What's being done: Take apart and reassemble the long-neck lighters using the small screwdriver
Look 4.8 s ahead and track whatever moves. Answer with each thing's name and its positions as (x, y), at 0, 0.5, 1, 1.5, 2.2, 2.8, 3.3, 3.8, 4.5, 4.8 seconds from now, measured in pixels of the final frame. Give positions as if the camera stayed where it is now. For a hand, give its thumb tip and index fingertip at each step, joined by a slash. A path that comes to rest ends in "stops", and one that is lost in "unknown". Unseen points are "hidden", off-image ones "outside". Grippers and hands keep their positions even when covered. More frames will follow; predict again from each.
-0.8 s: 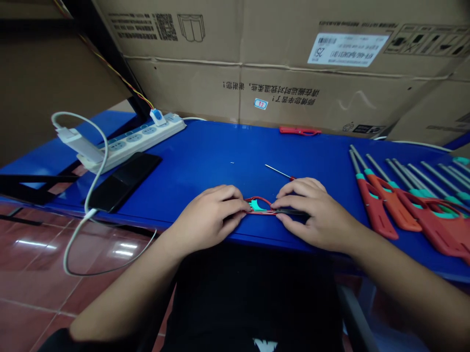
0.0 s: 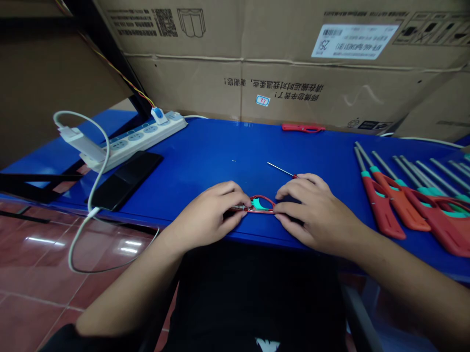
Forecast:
red lighter casing half: (302, 128) (302, 128) (302, 128) (294, 130) (244, 199) (240, 204) (242, 204) (240, 206) (246, 205) (246, 206)
left hand: (244, 212)/(253, 208) (245, 212)/(254, 212) (236, 197)/(242, 193) (224, 177)/(227, 175) (231, 210)/(230, 194) (224, 212)/(233, 190) (224, 213)/(235, 193) (231, 213)/(239, 198) stops
right hand: (281, 214)/(275, 214) (282, 213)/(274, 214) (316, 155)/(312, 151) (304, 131)/(299, 131) (253, 211)/(245, 193) (251, 213)/(246, 200) (254, 213)/(248, 199) (253, 214)/(248, 201) (283, 208)/(283, 212) (277, 210)/(269, 199)

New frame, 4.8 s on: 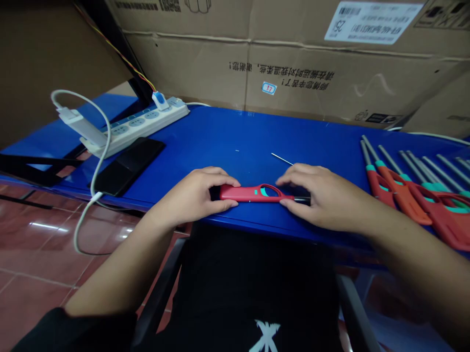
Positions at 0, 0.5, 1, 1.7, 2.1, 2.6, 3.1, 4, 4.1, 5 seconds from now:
red long-neck lighter: (265, 196) (261, 205) (262, 210) (262, 209) (261, 207) (260, 207) (262, 206) (269, 203) (269, 203) (263, 214)
red lighter casing half: (250, 194) (244, 204) (244, 209) (244, 208) (245, 206) (245, 206) (247, 205) (254, 202) (254, 203) (250, 215)
left hand: (237, 203)/(242, 189) (234, 228)/(240, 202) (230, 223)/(241, 204) (240, 221)/(246, 207) (240, 217)/(246, 208) (239, 217)/(247, 206) (246, 218)/(252, 201) (251, 210)/(259, 196) (249, 210)/(258, 194) (233, 229)/(238, 208)
right hand: (279, 200)/(272, 189) (254, 215)/(244, 200) (257, 218)/(248, 206) (256, 215)/(248, 207) (256, 214)/(250, 205) (256, 213)/(252, 205) (258, 214)/(255, 203) (282, 208)/(275, 200) (289, 209)/(281, 204) (268, 224)/(260, 209)

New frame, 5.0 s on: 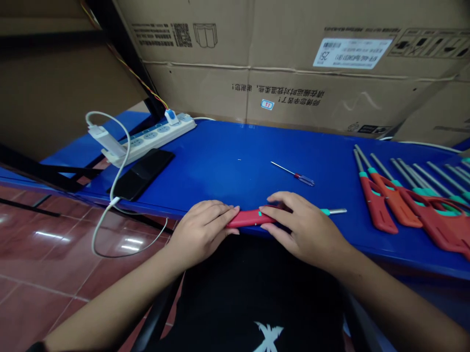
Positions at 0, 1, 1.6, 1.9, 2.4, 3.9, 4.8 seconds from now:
red long-neck lighter: (263, 216) (270, 203) (270, 205) (271, 204) (272, 204) (266, 201) (240, 212)
red lighter casing half: (251, 217) (258, 199) (261, 203) (259, 203) (259, 204) (248, 205) (238, 212)
left hand: (236, 230)/(240, 211) (251, 196)/(253, 192) (249, 200)/(250, 197) (234, 154)/(235, 154) (238, 162)/(238, 163) (239, 217)/(242, 203) (240, 218)/(233, 210)
right hand: (268, 225)/(260, 212) (268, 210)/(263, 192) (266, 213)/(261, 197) (266, 210)/(260, 197) (267, 211)/(261, 198) (249, 200)/(248, 204) (245, 209)/(242, 212)

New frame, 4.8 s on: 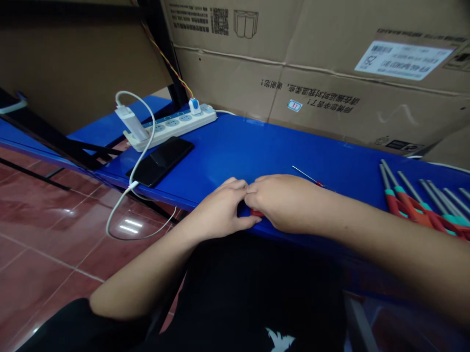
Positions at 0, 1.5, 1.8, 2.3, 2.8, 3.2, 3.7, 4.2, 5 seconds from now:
red long-neck lighter: (258, 213) (256, 211) (261, 188) (260, 190) (272, 195) stops
red lighter casing half: (256, 213) (252, 222) (274, 198) (284, 196) (292, 206) stops
small red-handled screwdriver: (312, 180) (312, 180) (312, 180) (334, 179) (329, 192) (322, 193) (317, 194) stops
left hand: (259, 220)/(252, 210) (255, 208)/(278, 221) (272, 194)/(271, 189) (283, 195)/(288, 193) (300, 215)/(304, 209) stops
right hand: (265, 211)/(260, 214) (274, 202)/(264, 198) (321, 185)/(320, 178) (354, 180)/(339, 176) (371, 189)/(332, 192) (367, 188)/(330, 190) unknown

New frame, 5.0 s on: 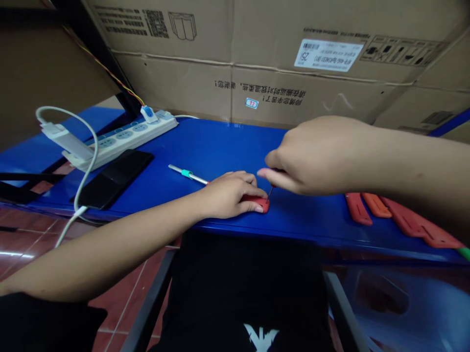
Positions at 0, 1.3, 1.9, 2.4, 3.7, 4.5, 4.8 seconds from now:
red long-neck lighter: (236, 195) hidden (237, 196) (237, 196) (227, 193) (262, 126) (252, 130)
red lighter casing half: (257, 202) hidden (257, 204) (257, 204) (243, 199) (267, 137) (259, 142)
small red-handled screwdriver: (272, 188) (270, 187) (274, 185) (275, 185) (287, 152) (279, 159) (279, 159)
right hand: (265, 175)/(285, 175) (269, 189)/(271, 181) (283, 189)/(276, 183) (282, 194)/(280, 183) (287, 152)/(293, 150) (262, 147)/(261, 122) (256, 152)/(254, 130)

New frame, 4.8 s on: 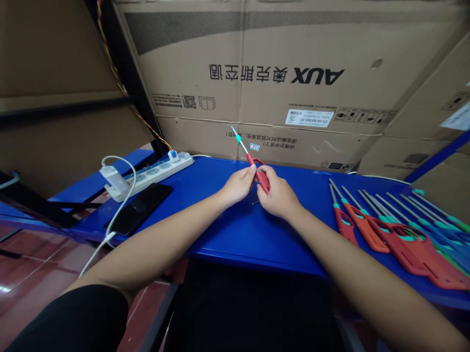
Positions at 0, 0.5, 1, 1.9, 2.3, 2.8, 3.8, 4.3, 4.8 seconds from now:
red long-neck lighter: (256, 169) (251, 171) (250, 176) (265, 190) (264, 187) (260, 192) (265, 182) (259, 175) (256, 175)
red lighter casing half: (261, 179) (257, 184) (258, 186) (251, 203) (251, 199) (247, 203) (259, 184) (265, 188) (261, 186)
left hand: (258, 163)/(258, 181) (228, 138)/(237, 147) (234, 143)/(232, 149) (275, 187)/(264, 198) (270, 180)/(259, 193) (273, 183)/(258, 196) (273, 185)/(268, 189) (255, 158)/(254, 162) (254, 159)/(252, 167)
right hand: (259, 187)/(257, 169) (254, 192)/(253, 171) (254, 195)/(260, 172) (291, 161)/(290, 164) (285, 168)/(282, 167) (271, 178)/(269, 177) (271, 174)/(271, 175) (258, 190)/(256, 181) (253, 194)/(251, 178)

